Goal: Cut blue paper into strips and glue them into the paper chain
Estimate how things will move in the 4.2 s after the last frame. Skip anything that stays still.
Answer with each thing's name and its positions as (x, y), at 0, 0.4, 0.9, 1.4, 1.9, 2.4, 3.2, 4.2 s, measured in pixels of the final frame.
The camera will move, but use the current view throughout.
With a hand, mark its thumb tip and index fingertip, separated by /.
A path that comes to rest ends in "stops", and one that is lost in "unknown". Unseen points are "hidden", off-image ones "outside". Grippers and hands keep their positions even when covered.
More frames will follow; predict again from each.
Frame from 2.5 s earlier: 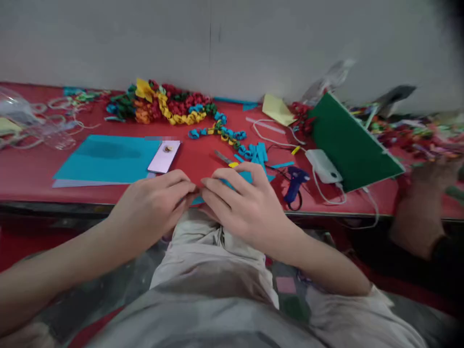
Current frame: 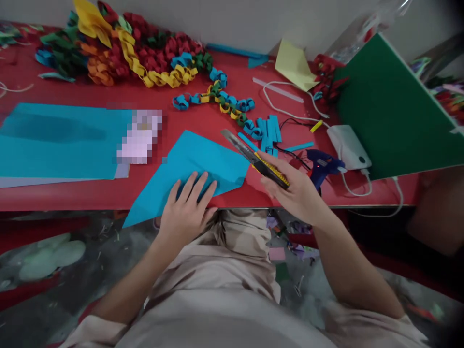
blue paper sheet: (190, 172) (189, 172) (190, 172) (190, 173) (192, 173) (192, 174) (190, 176) (202, 182)
yellow utility knife: (260, 162) (261, 179) (255, 183) (253, 180) (259, 182) (274, 189) (313, 187) (327, 170)
left hand: (215, 207)/(218, 182) (217, 207)/(219, 186) (216, 206)/(220, 185) (221, 208)/(225, 187) (222, 209)/(228, 187) (222, 207)/(228, 187) (215, 205)/(226, 188) (175, 216)/(201, 216)
right hand: (267, 176)/(259, 152) (273, 188)/(260, 173) (269, 192)/(251, 179) (269, 190)/(251, 177) (278, 191)/(259, 179) (295, 199)/(276, 186) (332, 199)/(315, 183) (338, 186)/(334, 165)

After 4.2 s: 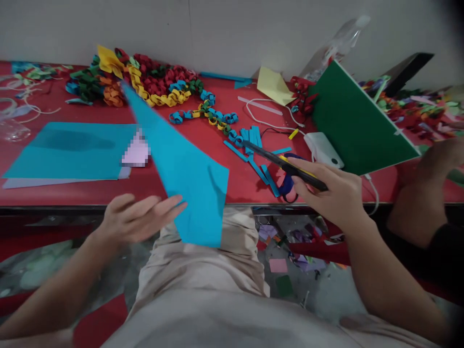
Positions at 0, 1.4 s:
blue paper sheet: (187, 179) (207, 186)
yellow utility knife: (289, 166) (228, 185)
left hand: (164, 207)/(185, 206) (180, 194)/(192, 178)
right hand: (296, 178)/(287, 160) (239, 188)/(224, 182)

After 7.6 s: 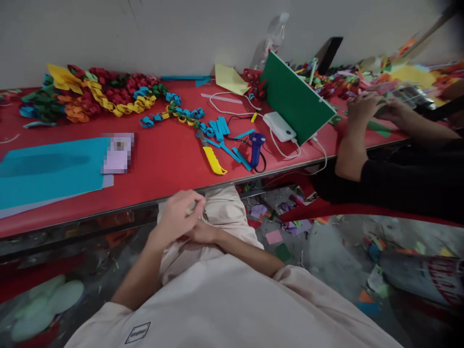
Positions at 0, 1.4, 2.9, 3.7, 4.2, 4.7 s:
blue paper sheet: (49, 171) hidden (177, 175) (176, 164) (180, 168) (180, 168)

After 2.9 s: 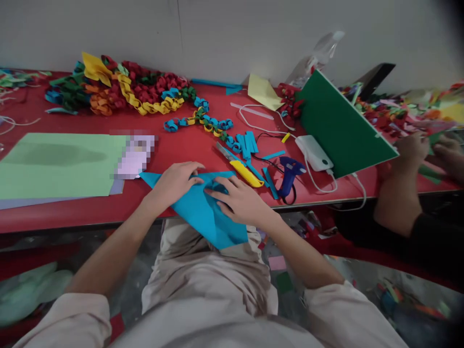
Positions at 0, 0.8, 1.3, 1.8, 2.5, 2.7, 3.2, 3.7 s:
blue paper sheet: (207, 207) (200, 184) (202, 186) (202, 187) (202, 187) (203, 188) stops
left hand: (201, 177)/(204, 168) (163, 208)/(166, 186) (166, 207)/(168, 187) (165, 207)/(168, 187) (166, 208)/(168, 188) (164, 208)/(168, 187) (162, 214)/(166, 200) (159, 217)/(171, 199)
right hand: (219, 202)/(206, 190) (227, 196)/(211, 189) (230, 197)/(214, 191) stops

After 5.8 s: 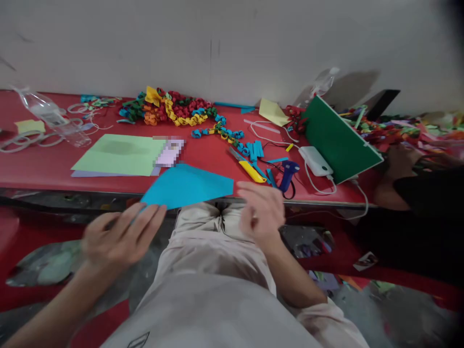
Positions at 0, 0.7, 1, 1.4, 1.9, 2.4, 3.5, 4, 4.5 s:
blue paper sheet: (188, 186) (200, 182) (204, 188) (203, 186) (203, 185) (204, 185) (205, 190) stops
right hand: (244, 200)/(235, 189) (223, 195)/(213, 187) (222, 191)/(211, 184) (222, 191)/(210, 184) (223, 190)/(210, 183) stops

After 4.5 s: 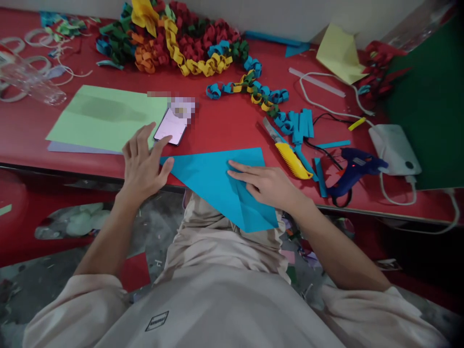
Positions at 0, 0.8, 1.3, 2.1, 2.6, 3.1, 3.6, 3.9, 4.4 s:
blue paper sheet: (225, 182) (224, 182) (223, 181) (239, 173) (248, 214) (245, 223) (217, 203) (238, 180) (221, 168)
left hand: (174, 162)/(171, 141) (210, 192)/(217, 185) (206, 205)/(215, 197) (211, 202)/(220, 199) (239, 242)/(246, 231) (235, 251)/(249, 240) (215, 235)/(230, 231) (160, 206)/(175, 203) (152, 189)/(163, 182)
right hand: (249, 181)/(228, 174) (249, 181)/(229, 175) (248, 180)/(228, 174) (248, 213)/(238, 198) (272, 236)/(262, 230) (296, 240)/(282, 230) (323, 213)/(314, 208) (289, 204)/(284, 204) (244, 187)/(237, 176)

